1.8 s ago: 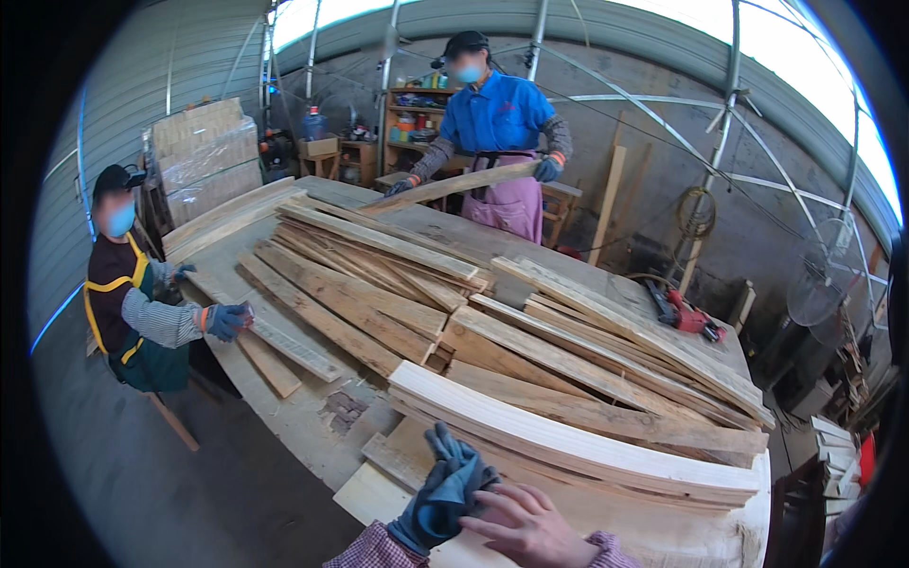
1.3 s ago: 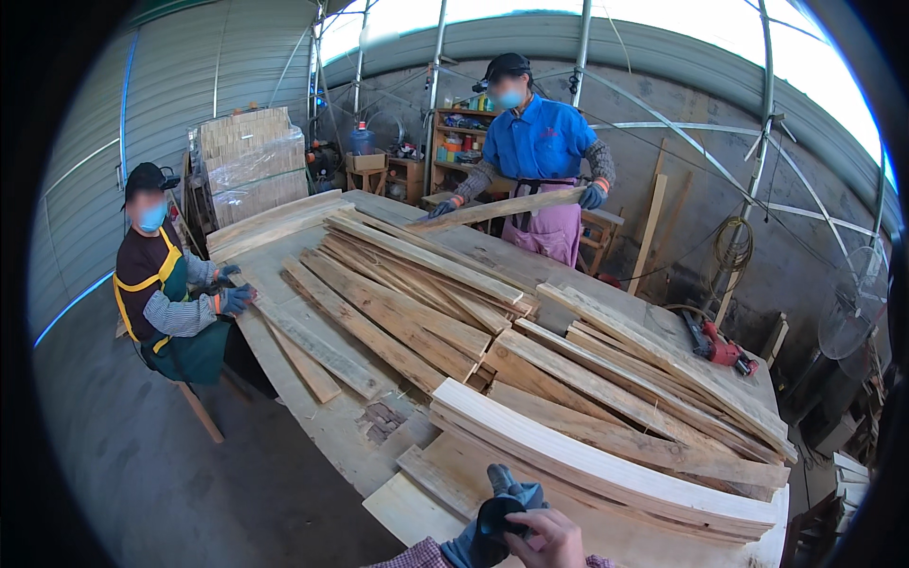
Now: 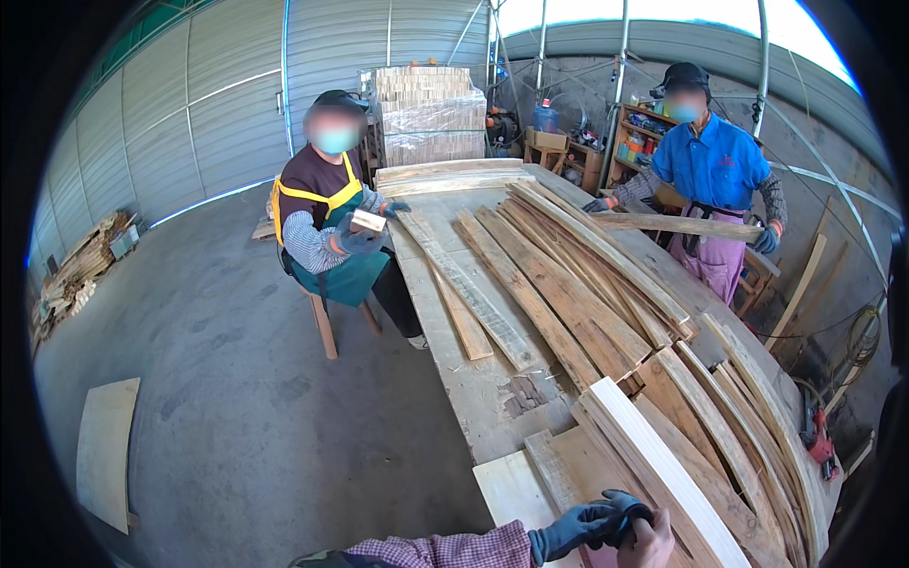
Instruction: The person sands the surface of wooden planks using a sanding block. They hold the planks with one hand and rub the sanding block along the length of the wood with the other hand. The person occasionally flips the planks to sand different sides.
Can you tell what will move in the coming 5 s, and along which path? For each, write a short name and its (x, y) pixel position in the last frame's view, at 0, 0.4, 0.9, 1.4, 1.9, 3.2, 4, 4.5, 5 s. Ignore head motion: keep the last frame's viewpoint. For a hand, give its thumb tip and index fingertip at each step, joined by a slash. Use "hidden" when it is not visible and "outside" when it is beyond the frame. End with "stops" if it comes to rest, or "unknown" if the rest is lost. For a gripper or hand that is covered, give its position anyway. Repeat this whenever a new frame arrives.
left hand: (611, 526)/(621, 521) (609, 525)/(619, 518) (616, 525)/(622, 524) (608, 539)/(622, 525) (626, 547)/(629, 544) (616, 555)/(631, 550) (614, 549)/(621, 547) (625, 565)/(634, 560) (595, 504)/(602, 497)
right hand: (634, 528)/(630, 517) (629, 536)/(631, 536) (647, 529)/(638, 523) (644, 513)/(628, 488) (647, 514)/(622, 495) (642, 509)/(644, 475) (600, 533)/(614, 501) (603, 517)/(623, 472) (618, 516)/(633, 476)

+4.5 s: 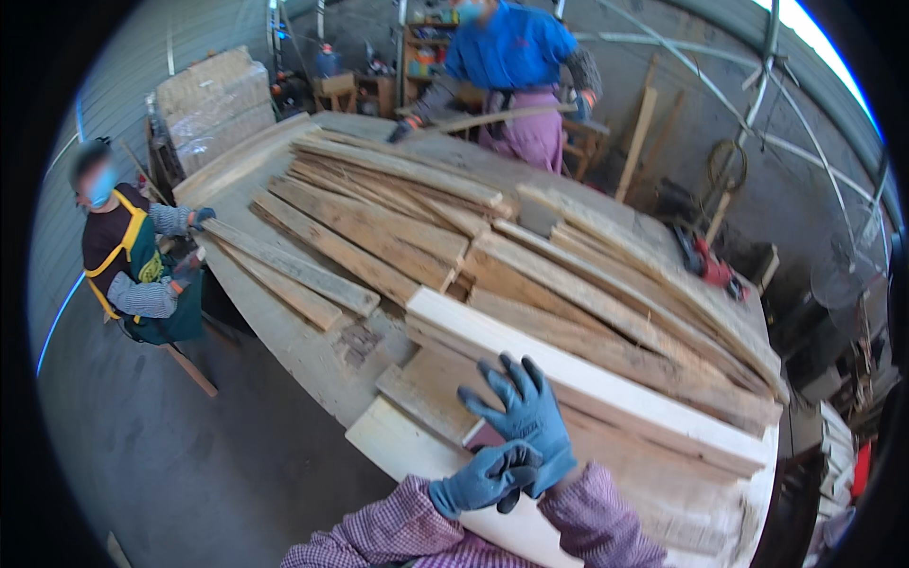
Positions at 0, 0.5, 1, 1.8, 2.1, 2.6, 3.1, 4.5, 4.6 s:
maroon sanding block: (491, 442) (491, 442) (491, 442) (491, 442) (491, 442) (521, 463) (512, 450) (447, 414) (391, 372)
left hand: (535, 474)/(544, 464) (462, 426)/(468, 414) (522, 425)/(525, 405) (528, 448)/(525, 436) (532, 476)/(534, 456) (527, 491)/(533, 438) (525, 496)/(538, 447) (473, 436)/(468, 401) (443, 394)/(430, 367)
right hand: (486, 433)/(478, 379) (504, 423)/(492, 379) (497, 419)/(489, 377) (600, 374)/(572, 341) (591, 378)/(571, 353) (576, 501)/(600, 472) (567, 510)/(595, 479) stops

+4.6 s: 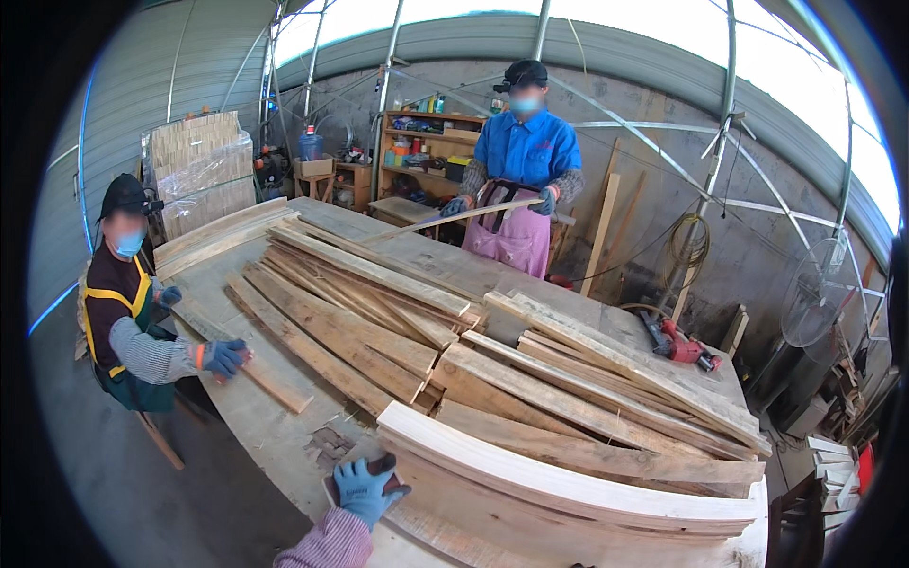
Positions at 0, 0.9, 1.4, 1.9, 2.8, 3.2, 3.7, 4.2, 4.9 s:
maroon sanding block: (364, 480) (449, 535) (435, 538) (393, 493) (452, 541) (360, 473) (365, 470) (351, 467) (366, 492)
left hand: (416, 499)/(402, 474) (484, 548)/(482, 515) (470, 542)/(463, 512) (433, 503)/(414, 479) (495, 556)/(489, 519) (401, 482)/(385, 455) (403, 480)/(386, 456) (388, 477)/(371, 452) (396, 502)/(381, 477)

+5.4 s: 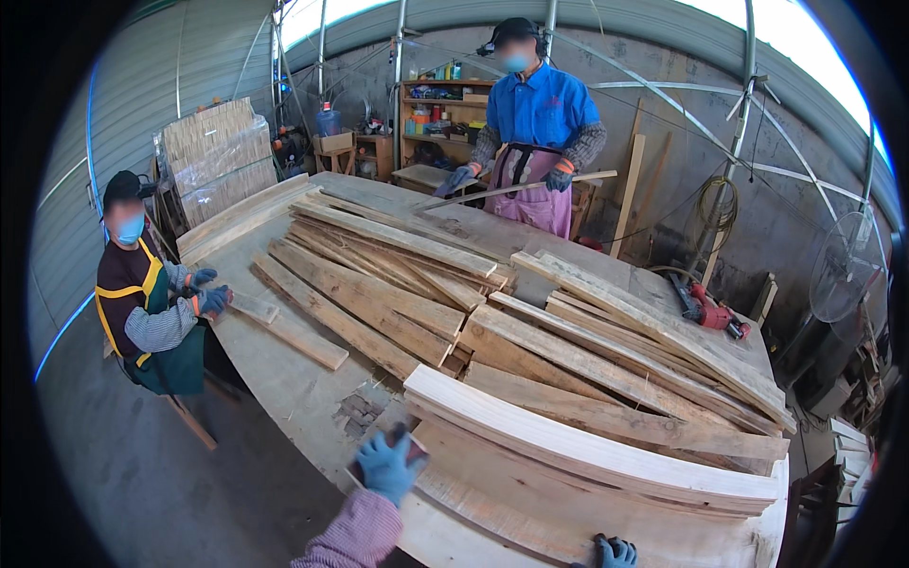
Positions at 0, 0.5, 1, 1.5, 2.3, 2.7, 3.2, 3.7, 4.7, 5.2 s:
maroon sanding block: (389, 459) (384, 438) (401, 469) (380, 453) (377, 453) (381, 452) (381, 449) (383, 449) (396, 451) (417, 472)
left hand: (426, 462)/(408, 437) (423, 448)/(407, 427) (446, 479)/(431, 447) (418, 450)/(397, 425) (417, 449)/(397, 425) (419, 447)/(399, 425) (418, 447)/(398, 424) (420, 448)/(398, 423) (439, 460)/(425, 432) (456, 486)/(446, 453)

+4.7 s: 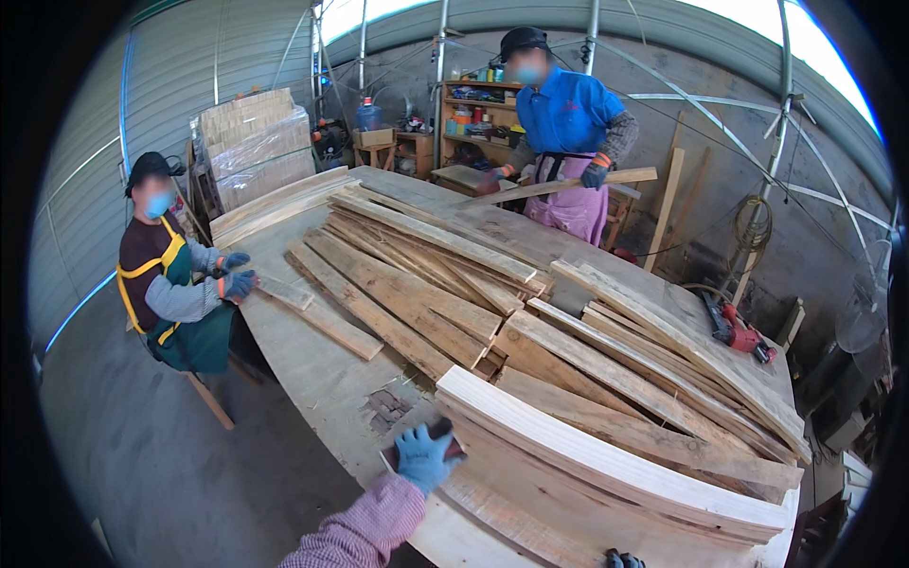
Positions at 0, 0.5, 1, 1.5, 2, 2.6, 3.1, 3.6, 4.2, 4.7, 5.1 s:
maroon sanding block: (423, 449) (442, 471) (475, 518) (464, 520) (433, 502) (445, 524) (426, 486) (425, 469) (406, 442) (409, 444) (486, 512)
left hand: (465, 461)/(454, 432) (479, 489)/(473, 456) (507, 527)/(508, 494) (496, 529)/(493, 494) (467, 507)/(450, 472) (482, 535)/(474, 500) (460, 490)/(444, 460) (471, 476)/(457, 448) (444, 444)/(427, 418) (449, 448)/(432, 424) (522, 524)/(520, 490)

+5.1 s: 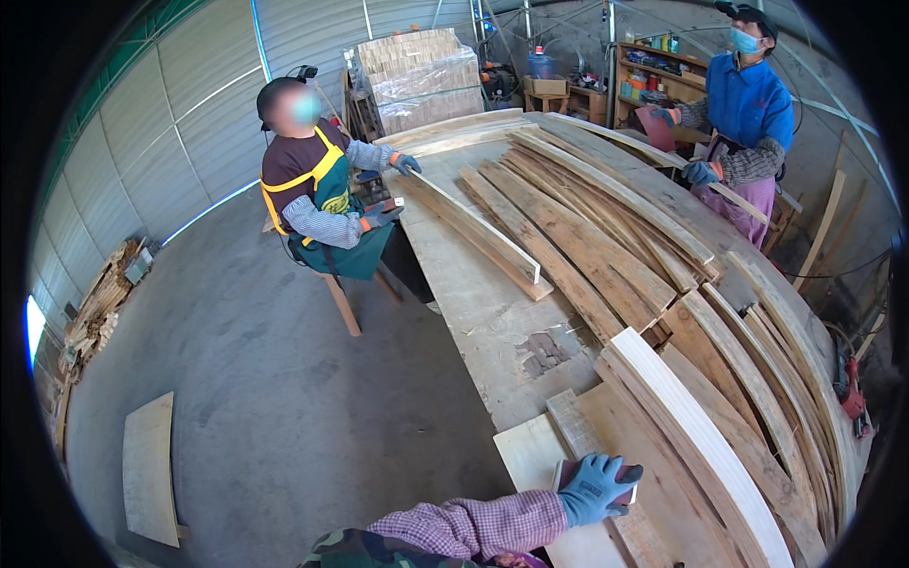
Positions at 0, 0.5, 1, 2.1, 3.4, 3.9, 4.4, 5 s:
maroon sanding block: (596, 483) (571, 423) (555, 388) (596, 482) (545, 393) (593, 471) (602, 505) (621, 507)
left hand: (622, 506)/(636, 471) (606, 445)/(609, 414) (591, 411)/(590, 380) (615, 509)/(636, 477) (575, 436)/(584, 402) (600, 498)/(624, 472) (602, 535)/(635, 515) (617, 542)/(645, 520)

